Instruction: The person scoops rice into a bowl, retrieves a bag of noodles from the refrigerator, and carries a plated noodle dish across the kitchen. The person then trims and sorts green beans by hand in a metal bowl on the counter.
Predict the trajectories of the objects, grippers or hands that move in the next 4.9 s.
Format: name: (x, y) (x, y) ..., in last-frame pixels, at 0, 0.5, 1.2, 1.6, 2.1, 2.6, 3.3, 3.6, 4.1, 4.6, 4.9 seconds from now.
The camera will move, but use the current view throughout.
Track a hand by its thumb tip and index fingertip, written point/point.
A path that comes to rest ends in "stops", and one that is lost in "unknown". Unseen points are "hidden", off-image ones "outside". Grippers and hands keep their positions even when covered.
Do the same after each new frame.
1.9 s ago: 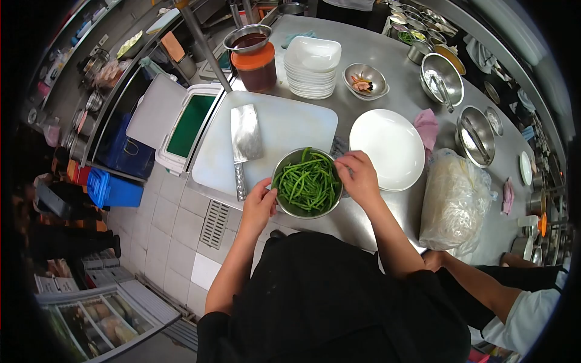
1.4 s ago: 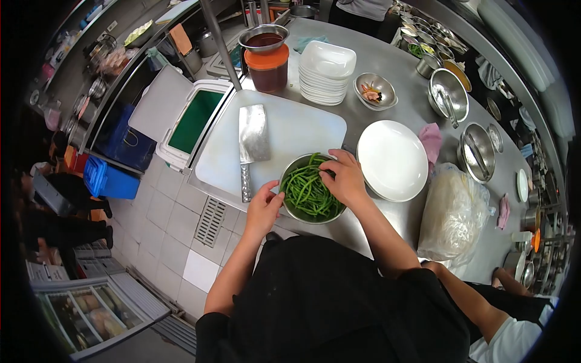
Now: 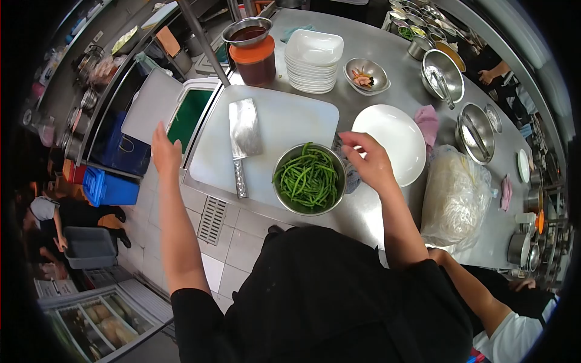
left hand: (175, 133)/(165, 122) (241, 152)/(236, 144) (311, 175)/(309, 165) (257, 153)/(256, 146) (253, 160)/(251, 156) (301, 178)/(306, 172) (302, 187)/(306, 181) (303, 181)/(309, 175) (291, 163)/(293, 164) (179, 130)/(175, 125) (271, 165)/(275, 160)
right hand: (345, 149)/(343, 137) (331, 169)/(332, 161) (330, 167)/(325, 160) (346, 165)/(342, 155) (348, 183)/(347, 185) (352, 176)/(354, 173) (370, 177)/(370, 175) (366, 176)/(366, 173) (368, 175)/(368, 173) (361, 177)/(360, 175) (340, 191)/(342, 176)

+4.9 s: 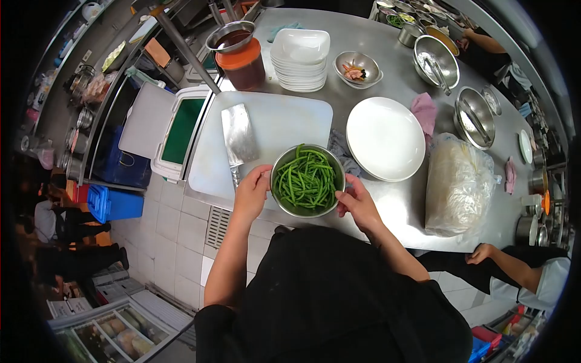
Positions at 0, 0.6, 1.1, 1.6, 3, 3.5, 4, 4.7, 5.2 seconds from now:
left hand: (266, 172)/(270, 166) (272, 178)/(274, 172) (269, 176)/(271, 170) (277, 166)/(272, 163) (216, 149)/(214, 144) (249, 159)/(245, 149) (312, 191)/(313, 184) (304, 178)/(305, 167) (300, 145)/(298, 143)
right hand: (338, 191)/(339, 176) (344, 182)/(343, 164) (345, 186)/(346, 165) (337, 185)/(337, 169) (346, 169)/(345, 164) (325, 181)/(328, 179) (325, 190)/(326, 186) (336, 169)/(331, 162) (341, 166)/(341, 158)

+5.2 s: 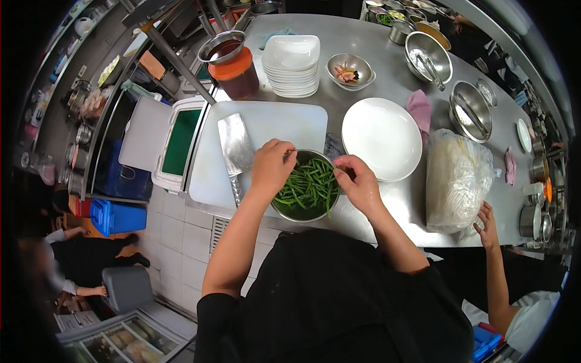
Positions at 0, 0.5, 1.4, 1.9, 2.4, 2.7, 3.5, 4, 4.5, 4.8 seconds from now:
left hand: (295, 152)/(293, 150) (298, 169)/(297, 165) (217, 173)/(219, 176) (127, 141)/(133, 139) (208, 187)/(220, 199) (229, 193)/(234, 200) (298, 193)/(298, 182) (214, 167)/(224, 173) (241, 163)/(241, 159) (260, 180)/(261, 169)
right hand: (337, 170)/(337, 162) (307, 173)/(306, 166) (324, 142)/(322, 146) (198, 124)/(202, 118) (304, 190)/(302, 184) (301, 187)/(301, 184) (333, 171)/(335, 168) (329, 169)/(318, 161) (334, 201)/(337, 201) (335, 196)/(340, 196)

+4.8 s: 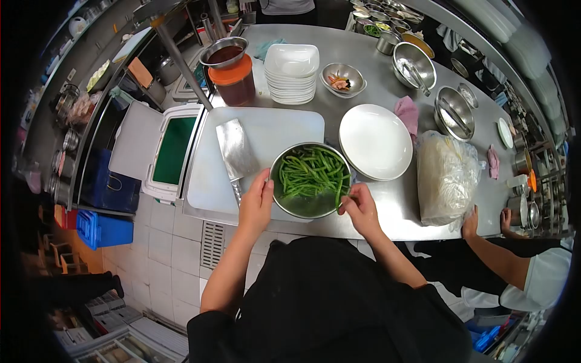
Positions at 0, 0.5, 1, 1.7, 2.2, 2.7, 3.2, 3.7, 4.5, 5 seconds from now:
metal bowl of green beans: (311, 180) (313, 180) (310, 183) (310, 185) (311, 184) (311, 184) (311, 184) (311, 184) (313, 191) (379, 65)
left hand: (271, 179)/(270, 169) (274, 182)/(274, 172) (276, 184)/(274, 177) (276, 188)/(273, 180) (290, 187)/(286, 172) (328, 203)/(325, 199) (293, 171)/(302, 173) (160, 151)/(155, 151) (279, 185)/(279, 179) (299, 187)/(296, 178)
right hand: (342, 193)/(346, 193) (347, 191)/(351, 189) (342, 189)/(346, 188) (336, 196)/(340, 192) (337, 196)/(336, 196) (332, 200)/(335, 197) (332, 180)/(329, 176) (361, 178)/(359, 173) (343, 193)/(345, 198) (395, 83)/(391, 85)

